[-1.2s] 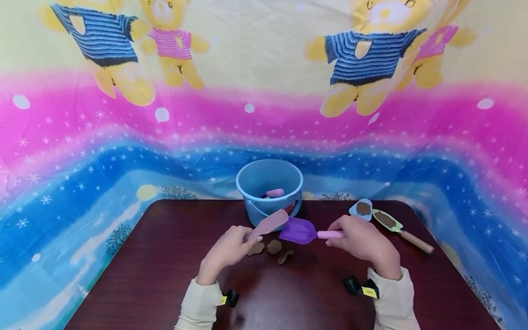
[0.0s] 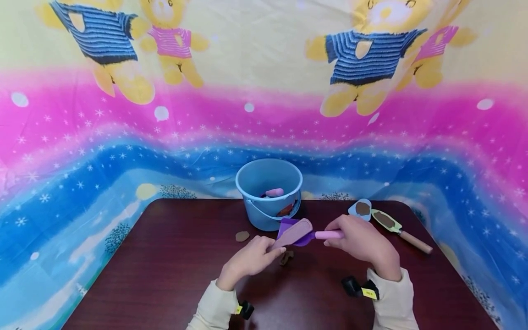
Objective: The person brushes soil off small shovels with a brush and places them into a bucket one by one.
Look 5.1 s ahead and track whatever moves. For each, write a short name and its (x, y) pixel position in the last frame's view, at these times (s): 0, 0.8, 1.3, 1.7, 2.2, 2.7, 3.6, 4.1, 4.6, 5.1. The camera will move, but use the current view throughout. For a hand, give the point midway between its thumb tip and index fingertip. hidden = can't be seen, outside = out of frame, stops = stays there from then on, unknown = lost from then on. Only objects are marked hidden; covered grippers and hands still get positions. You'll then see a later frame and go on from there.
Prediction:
pink brush: (290, 235) (272, 223) (288, 230) (289, 233) (276, 229) (266, 225) (283, 226) (286, 233) (270, 226) (257, 216)
purple shovel with pink handle: (308, 235) (310, 229) (307, 231) (307, 232) (308, 230) (312, 225) (306, 228) (307, 230) (308, 228) (308, 222)
left hand: (282, 257) (267, 246) (280, 253) (282, 256) (269, 251) (261, 246) (278, 248) (278, 254) (263, 247) (253, 239)
right hand: (324, 244) (330, 241) (322, 241) (323, 243) (327, 240) (330, 236) (324, 237) (324, 239) (326, 237) (329, 231)

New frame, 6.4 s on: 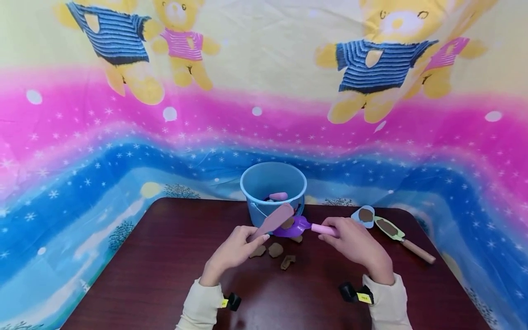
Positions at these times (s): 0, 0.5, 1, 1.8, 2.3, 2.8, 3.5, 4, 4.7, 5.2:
pink brush: (274, 221) (284, 234) (275, 227) (262, 220) (262, 219) (280, 226) (280, 228) (270, 223) (290, 230) (282, 227)
left hand: (268, 244) (275, 255) (266, 249) (256, 242) (257, 240) (273, 248) (271, 250) (266, 245) (282, 254) (274, 250)

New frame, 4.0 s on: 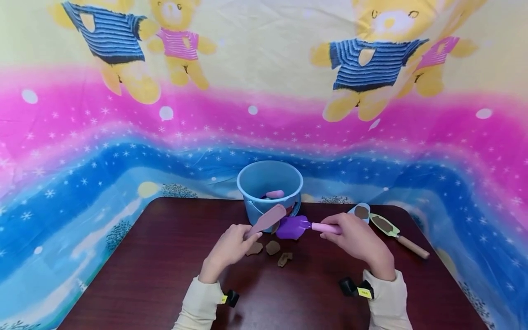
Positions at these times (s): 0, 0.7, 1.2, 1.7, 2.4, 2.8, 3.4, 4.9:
pink brush: (266, 221) (286, 227) (278, 224) (272, 220) (276, 222) (266, 219) (283, 225) (284, 225)
left hand: (262, 242) (278, 251) (271, 247) (266, 244) (270, 245) (263, 240) (278, 248) (278, 250)

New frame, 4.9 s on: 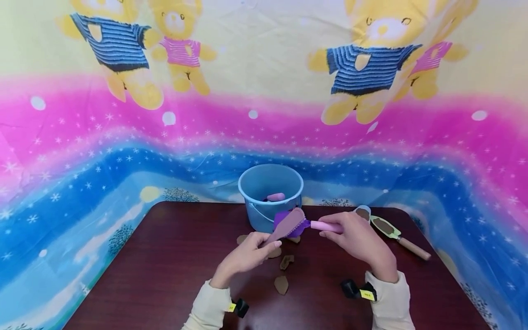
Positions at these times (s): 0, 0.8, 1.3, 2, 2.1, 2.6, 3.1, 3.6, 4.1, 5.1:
pink brush: (285, 226) (277, 225) (278, 226) (280, 227) (276, 226) (272, 223) (284, 226) (284, 226) (277, 225) (266, 225)
purple shovel with pink handle: (305, 224) (309, 223) (306, 226) (303, 228) (303, 228) (306, 226) (305, 226) (308, 224) (309, 223) (313, 203)
left hand: (279, 251) (271, 248) (272, 249) (273, 250) (271, 249) (268, 246) (278, 251) (279, 250) (271, 249) (260, 246)
right hand: (321, 232) (325, 232) (324, 233) (319, 235) (320, 234) (323, 233) (321, 233) (323, 232) (327, 230) (333, 212)

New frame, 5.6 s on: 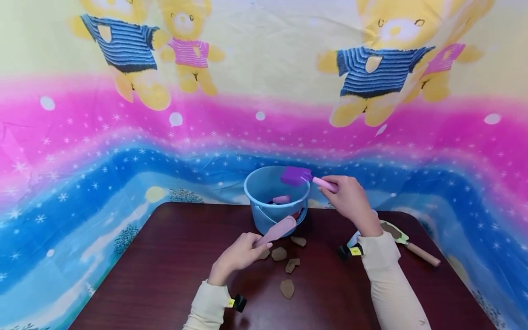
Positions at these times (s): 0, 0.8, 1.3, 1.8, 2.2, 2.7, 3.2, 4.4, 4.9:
purple shovel with pink handle: (307, 178) (283, 189) (280, 193) (279, 196) stops
light blue shovel: (372, 217) (372, 217) (372, 217) (372, 217) (372, 217) (372, 217) (372, 217) (369, 230) (360, 224)
right hand: (323, 186) (295, 186) (289, 193) (289, 197) (290, 182) (337, 168) (364, 234) (377, 242) (371, 234)

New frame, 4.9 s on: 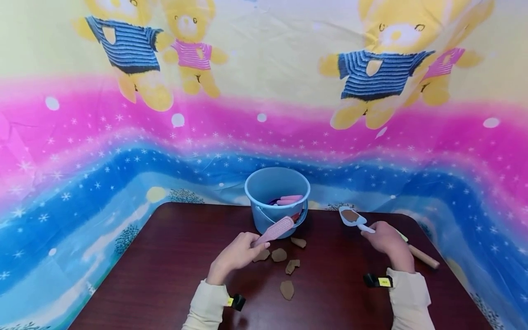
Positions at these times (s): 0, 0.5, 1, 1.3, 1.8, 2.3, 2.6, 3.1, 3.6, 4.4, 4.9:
pink brush: (275, 231) (275, 229) (284, 232) (293, 237) (295, 242) (285, 237) (280, 233) (300, 243) (293, 242) (298, 241) (290, 241)
light blue shovel: (360, 225) (347, 229) (321, 239) (314, 242) (317, 246) (324, 246) (327, 247) (333, 251) (332, 250) (321, 252) (322, 256)
left hand: (270, 250) (270, 250) (277, 254) (286, 258) (288, 261) (277, 256) (274, 254) (292, 263) (285, 260) (290, 260) (283, 261)
right hand: (370, 235) (357, 240) (333, 247) (326, 251) (326, 254) (330, 251) (333, 250) (332, 252) (332, 253) (326, 251) (326, 252)

